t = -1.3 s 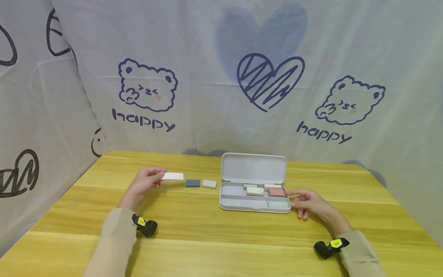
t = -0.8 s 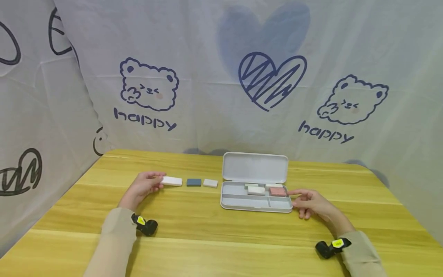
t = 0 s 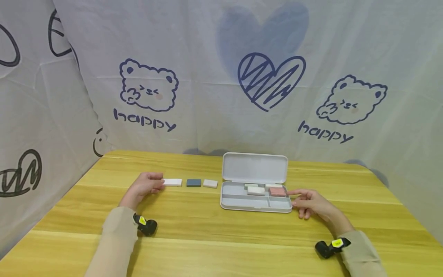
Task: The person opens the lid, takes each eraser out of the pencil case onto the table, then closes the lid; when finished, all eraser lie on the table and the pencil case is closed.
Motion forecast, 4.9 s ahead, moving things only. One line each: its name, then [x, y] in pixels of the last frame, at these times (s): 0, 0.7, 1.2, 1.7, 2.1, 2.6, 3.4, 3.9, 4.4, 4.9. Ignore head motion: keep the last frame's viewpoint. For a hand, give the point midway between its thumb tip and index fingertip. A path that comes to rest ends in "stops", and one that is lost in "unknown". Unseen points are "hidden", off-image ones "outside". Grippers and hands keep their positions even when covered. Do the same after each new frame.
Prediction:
left hand: [166, 176] [171, 171] [185, 167] [201, 169] [214, 171] [232, 175] [247, 186] stops

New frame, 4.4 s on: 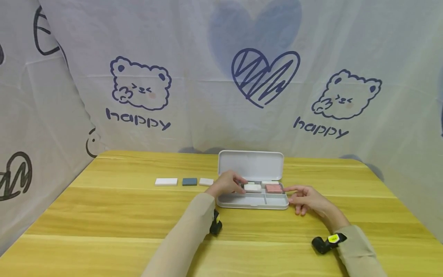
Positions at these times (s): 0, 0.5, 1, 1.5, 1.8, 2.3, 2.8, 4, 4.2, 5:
thick white eraser: [253, 188] [252, 187] [253, 187] [252, 186] [252, 186] [249, 183] [237, 178] [206, 182] [205, 185] [205, 191]
left hand: [244, 186] [244, 186] [244, 187] [244, 187] [244, 184] [242, 180] [230, 176] [199, 178] [198, 182] [199, 186]

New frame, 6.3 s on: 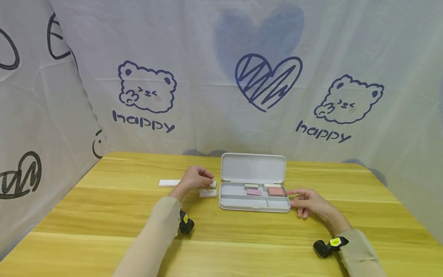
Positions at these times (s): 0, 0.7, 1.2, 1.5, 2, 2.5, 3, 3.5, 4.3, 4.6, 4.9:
left hand: [212, 178] [230, 180] [242, 185] [245, 188] [245, 190] [246, 190] [246, 191] [249, 191] [250, 193] [250, 192] [252, 188]

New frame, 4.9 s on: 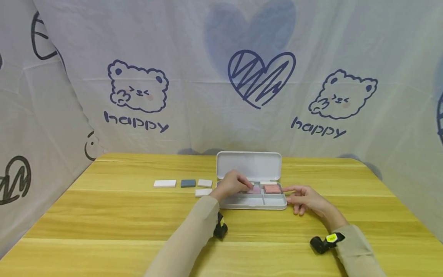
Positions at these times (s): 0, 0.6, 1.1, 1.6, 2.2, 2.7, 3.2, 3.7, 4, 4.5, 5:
lilac pink eraser: [254, 189] [250, 187] [238, 183] [224, 179] [206, 178] [191, 181] [186, 188] [188, 191] stops
left hand: [247, 186] [244, 181] [232, 177] [219, 174] [200, 173] [187, 176] [183, 182] [183, 186] [183, 187] [180, 184] [189, 179]

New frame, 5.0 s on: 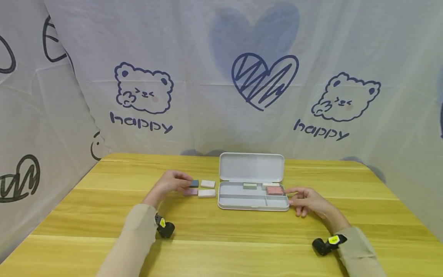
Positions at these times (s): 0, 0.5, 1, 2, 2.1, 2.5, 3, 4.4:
left hand: [192, 179] [207, 177] [223, 178] [242, 181] [242, 181] [243, 182] [244, 184] [247, 186]

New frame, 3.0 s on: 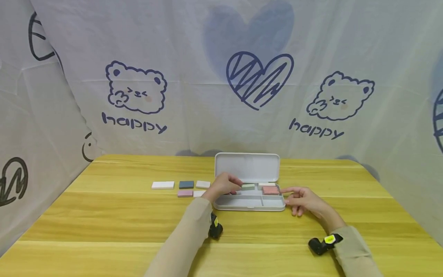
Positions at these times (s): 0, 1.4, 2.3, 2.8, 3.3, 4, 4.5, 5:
pale green eraser: [248, 187] [250, 188] [250, 188] [247, 185] [238, 185] [220, 185] [205, 184] [186, 184]
left hand: [240, 184] [243, 187] [243, 184] [241, 180] [232, 178] [215, 178] [199, 178] [180, 178]

